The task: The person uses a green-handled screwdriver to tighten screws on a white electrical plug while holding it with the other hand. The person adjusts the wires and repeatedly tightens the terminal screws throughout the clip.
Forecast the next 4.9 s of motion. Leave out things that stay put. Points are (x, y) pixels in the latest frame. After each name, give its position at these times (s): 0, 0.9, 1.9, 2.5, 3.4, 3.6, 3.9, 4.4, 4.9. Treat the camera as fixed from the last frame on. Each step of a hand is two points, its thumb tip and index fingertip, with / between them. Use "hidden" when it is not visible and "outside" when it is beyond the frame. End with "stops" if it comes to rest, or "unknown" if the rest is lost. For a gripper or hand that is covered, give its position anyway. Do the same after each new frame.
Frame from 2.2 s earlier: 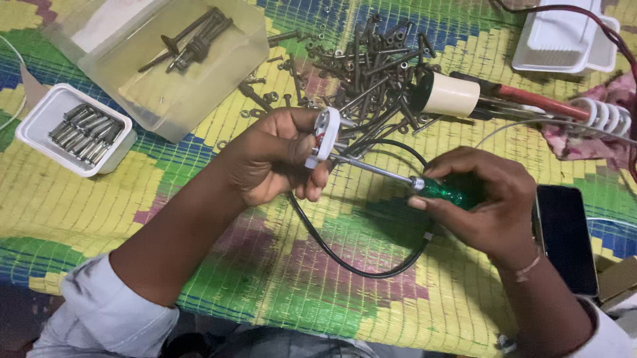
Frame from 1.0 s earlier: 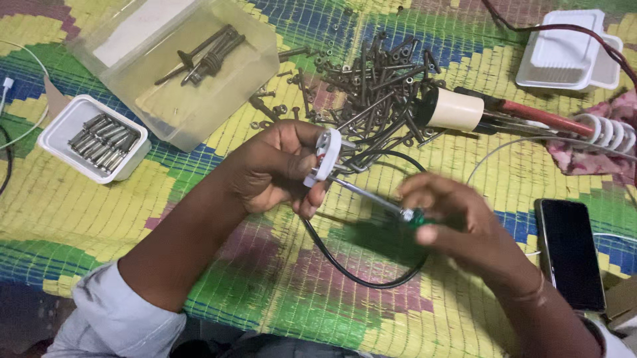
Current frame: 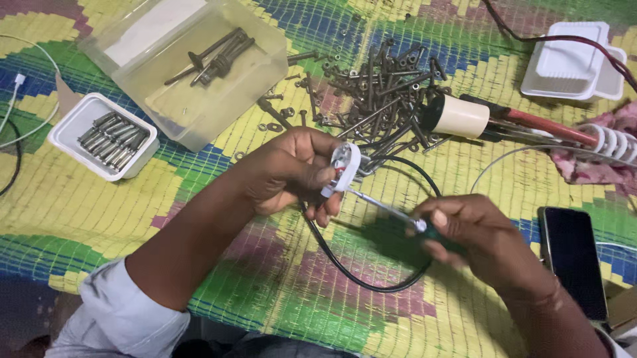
white electrical plug: (344, 168) (331, 140) (370, 138) (371, 146) (321, 130) (326, 142) (328, 151) (324, 157) (329, 153)
green-handled screwdriver: (420, 226) (476, 152) (482, 145) (479, 146) (432, 139) (418, 148) (396, 150) (394, 159) (397, 168)
left hand: (330, 174)/(349, 176) (331, 151)/(363, 134) (360, 162)/(369, 151) (358, 171)/(365, 156) (318, 149)/(321, 135) (319, 160)/(323, 142) (320, 168)/(336, 126) (320, 173)/(339, 148) (324, 166)/(342, 138)
right hand: (435, 212)/(412, 233) (461, 160)/(453, 177) (475, 149)/(461, 169) (469, 150)/(457, 167) (408, 153)/(408, 161) (398, 156)/(407, 142) (385, 159)/(392, 149) (388, 177)/(400, 165) (391, 180)/(410, 179)

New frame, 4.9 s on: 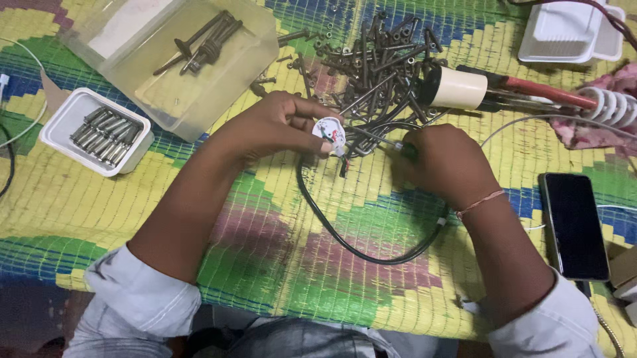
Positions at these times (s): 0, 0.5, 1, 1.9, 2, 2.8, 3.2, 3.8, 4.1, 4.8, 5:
white electrical plug: (329, 134) (343, 123) (341, 98) (361, 160) (364, 154) (375, 153) (376, 154) (375, 164) (377, 165) (376, 153) (366, 153)
green-handled screwdriver: (398, 146) (411, 115) (419, 116) (428, 122) (435, 120) (450, 165) (433, 162) (433, 144) (441, 159) (441, 166) (416, 152)
left hand: (326, 148)/(341, 118) (337, 136)/(346, 126) (338, 119)/(347, 98) (354, 139)/(363, 147) (355, 146)/(366, 141) (361, 158)/(374, 133) (362, 169)/(378, 140) (368, 179)/(384, 156) (369, 179)/(380, 163) (375, 170)/(385, 146) (366, 149)/(374, 143)
right hand: (393, 159)/(411, 157) (392, 135)/(390, 129) (400, 130)/(400, 129) (400, 140)/(393, 128) (406, 139)/(399, 125) (405, 158)/(409, 144) (394, 167)/(398, 150) (387, 167)/(397, 152) (393, 161)/(401, 156) (393, 149)/(403, 142) (390, 159)/(391, 140)

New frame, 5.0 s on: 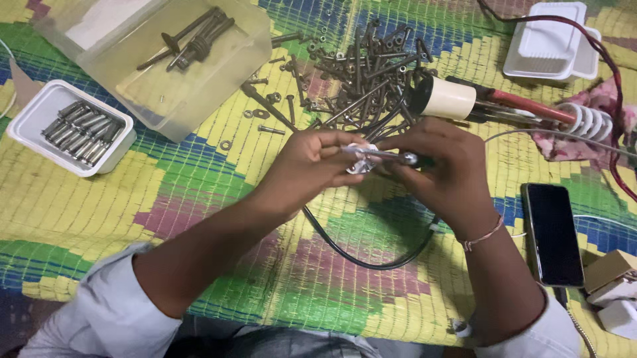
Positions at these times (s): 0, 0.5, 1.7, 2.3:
green-handled screwdriver: (409, 159) (453, 99) (431, 165) (426, 168)
left hand: (360, 153)/(368, 148) (355, 144)/(369, 150) (361, 153)/(368, 161) (361, 155)/(368, 161)
right hand: (384, 165)/(385, 146) (460, 138)/(470, 102) (453, 172)/(504, 139) (405, 194)/(435, 151)

